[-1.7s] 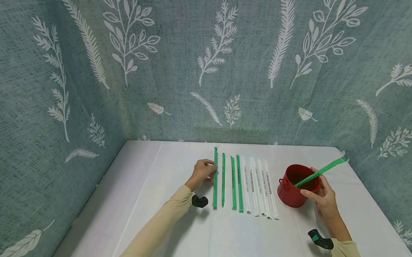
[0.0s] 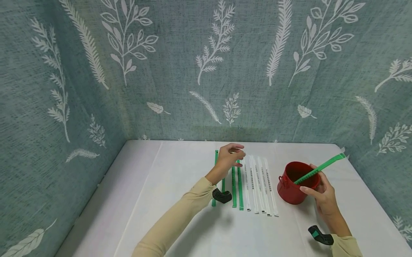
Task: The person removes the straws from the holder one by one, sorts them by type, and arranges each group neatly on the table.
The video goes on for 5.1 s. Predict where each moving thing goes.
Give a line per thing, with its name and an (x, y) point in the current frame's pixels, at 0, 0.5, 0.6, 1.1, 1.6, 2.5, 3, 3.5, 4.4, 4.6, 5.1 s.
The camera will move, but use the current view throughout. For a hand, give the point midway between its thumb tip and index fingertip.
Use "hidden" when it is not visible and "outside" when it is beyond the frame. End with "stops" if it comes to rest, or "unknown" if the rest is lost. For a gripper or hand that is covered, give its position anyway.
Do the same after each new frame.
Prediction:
green wrapped straw: (319, 169) (319, 169) (319, 169) (319, 169) (318, 170) (310, 161) (299, 149) (285, 142) (244, 157) (240, 157) (230, 160)
left hand: (239, 150) (265, 148) (271, 150) (296, 157) (311, 171) (303, 157) (292, 141) (275, 134) (237, 142) (233, 143) (224, 147)

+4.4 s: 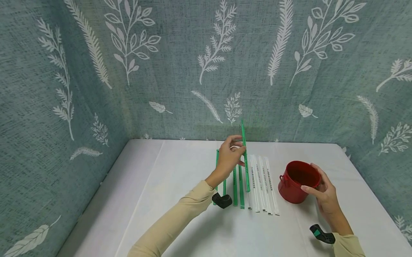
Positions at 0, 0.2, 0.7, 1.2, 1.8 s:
green wrapped straw: (245, 156) (241, 156) (231, 159) (221, 165) (212, 169)
left hand: (238, 141) (234, 142) (225, 146) (216, 150) (206, 154)

